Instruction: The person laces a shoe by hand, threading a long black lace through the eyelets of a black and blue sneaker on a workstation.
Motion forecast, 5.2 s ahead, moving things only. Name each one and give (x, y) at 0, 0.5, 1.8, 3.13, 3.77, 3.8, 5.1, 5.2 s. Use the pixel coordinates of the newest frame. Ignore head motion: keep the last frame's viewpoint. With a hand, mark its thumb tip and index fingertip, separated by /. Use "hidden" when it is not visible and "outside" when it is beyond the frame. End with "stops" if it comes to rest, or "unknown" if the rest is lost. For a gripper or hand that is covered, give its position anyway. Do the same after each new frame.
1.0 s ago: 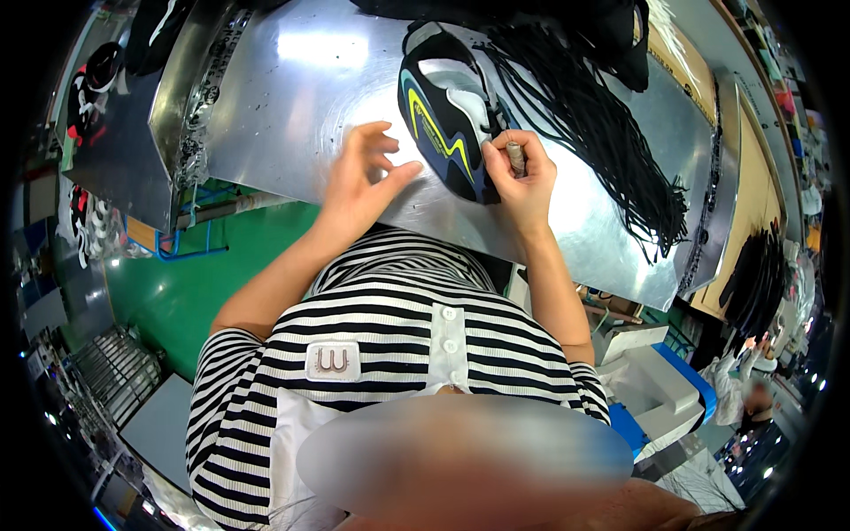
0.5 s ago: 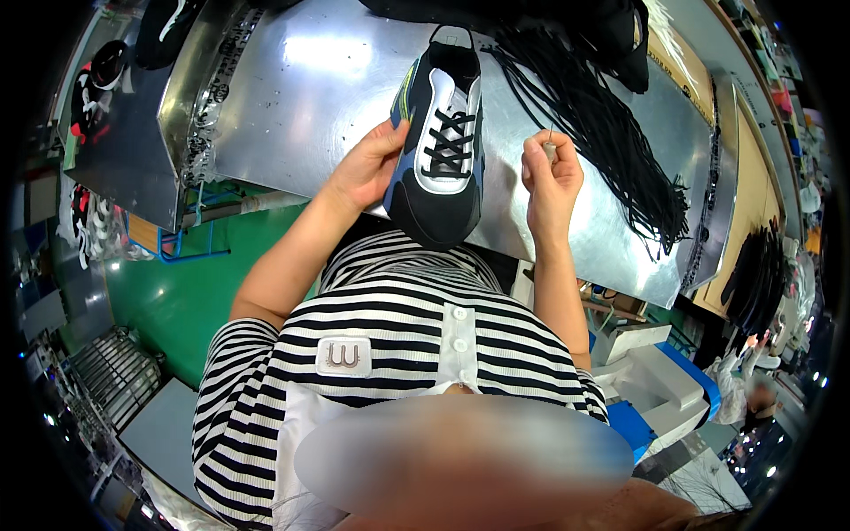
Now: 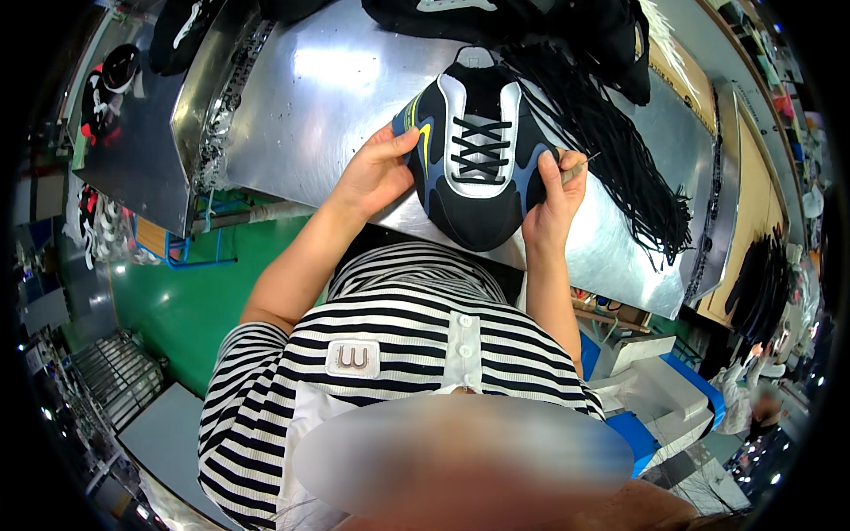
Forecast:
black and blue sneaker: (478, 149) (455, 147) (301, 1) stops
black and blue sneaker: hidden hidden (401, 14) (438, 110) (430, 121) (430, 121) (424, 103) (434, 96)
long black shoelace: hidden hidden (443, 180) (462, 205) (447, 209) (446, 209) (454, 204) (459, 195)
small lacing awl: (572, 171) (495, 169) (515, 162) (507, 142) (496, 152) (496, 152) (544, 144) (516, 148)
left hand: (413, 129)/(434, 110) (433, 137)/(448, 127) (322, 1)/outside (460, 112)/(471, 120) (458, 125)/(460, 123) (458, 126)/(460, 124) (428, 132)/(430, 119) (438, 131)/(440, 116)
right hand: (542, 155)/(563, 167) (475, 161)/(483, 151) (472, 170)/(467, 148) (483, 132)/(476, 132) (478, 148)/(483, 141) (477, 148)/(482, 142) (514, 123)/(518, 124) (485, 133)/(490, 137)

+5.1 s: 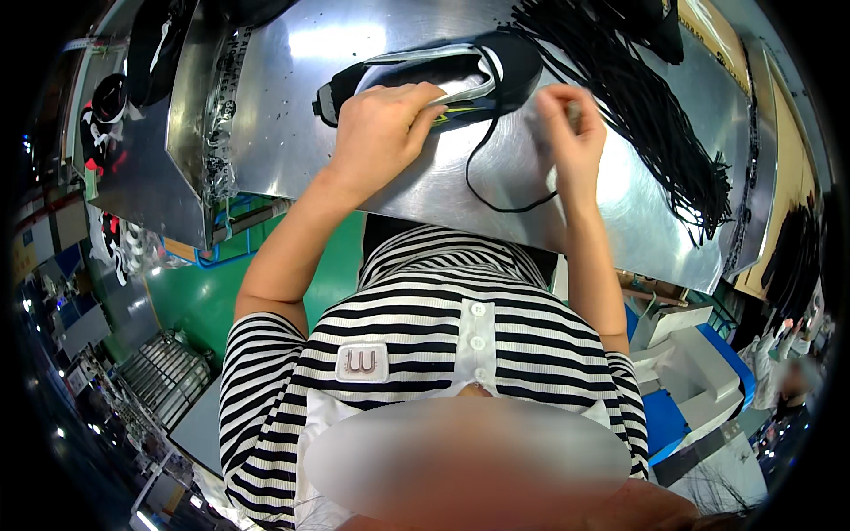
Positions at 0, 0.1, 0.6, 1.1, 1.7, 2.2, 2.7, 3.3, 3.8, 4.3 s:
black and blue sneaker: (432, 80) (441, 71) (344, 7) (453, 110) (458, 103) (464, 111) (464, 109) (446, 123) (457, 121) (478, 110)
long black shoelace: (478, 190) (482, 180) (493, 131) (531, 170) (517, 173) (510, 177) (509, 179) (474, 194) (481, 183) (304, 78)
small lacing awl: (574, 115) (542, 119) (533, 260) (548, 117) (522, 138) (505, 141) (618, 123) (566, 124) (569, 133) (599, 135)
left hand: (441, 112)/(441, 96) (451, 110)/(451, 93) outside (453, 128)/(457, 108) (492, 108)/(468, 102) (477, 134)/(476, 120) (464, 160)/(480, 153) (468, 142)/(465, 142) (456, 118)/(449, 116) (203, 89)/(201, 87)
right hand: (538, 94)/(542, 93) (506, 105)/(512, 108) (521, 267)/(526, 261) (517, 108)/(519, 95) (514, 138)/(519, 131) (503, 137)/(512, 131) (589, 122)/(599, 113) (530, 117)/(556, 102) (535, 122)/(550, 112) (575, 119)/(585, 116)

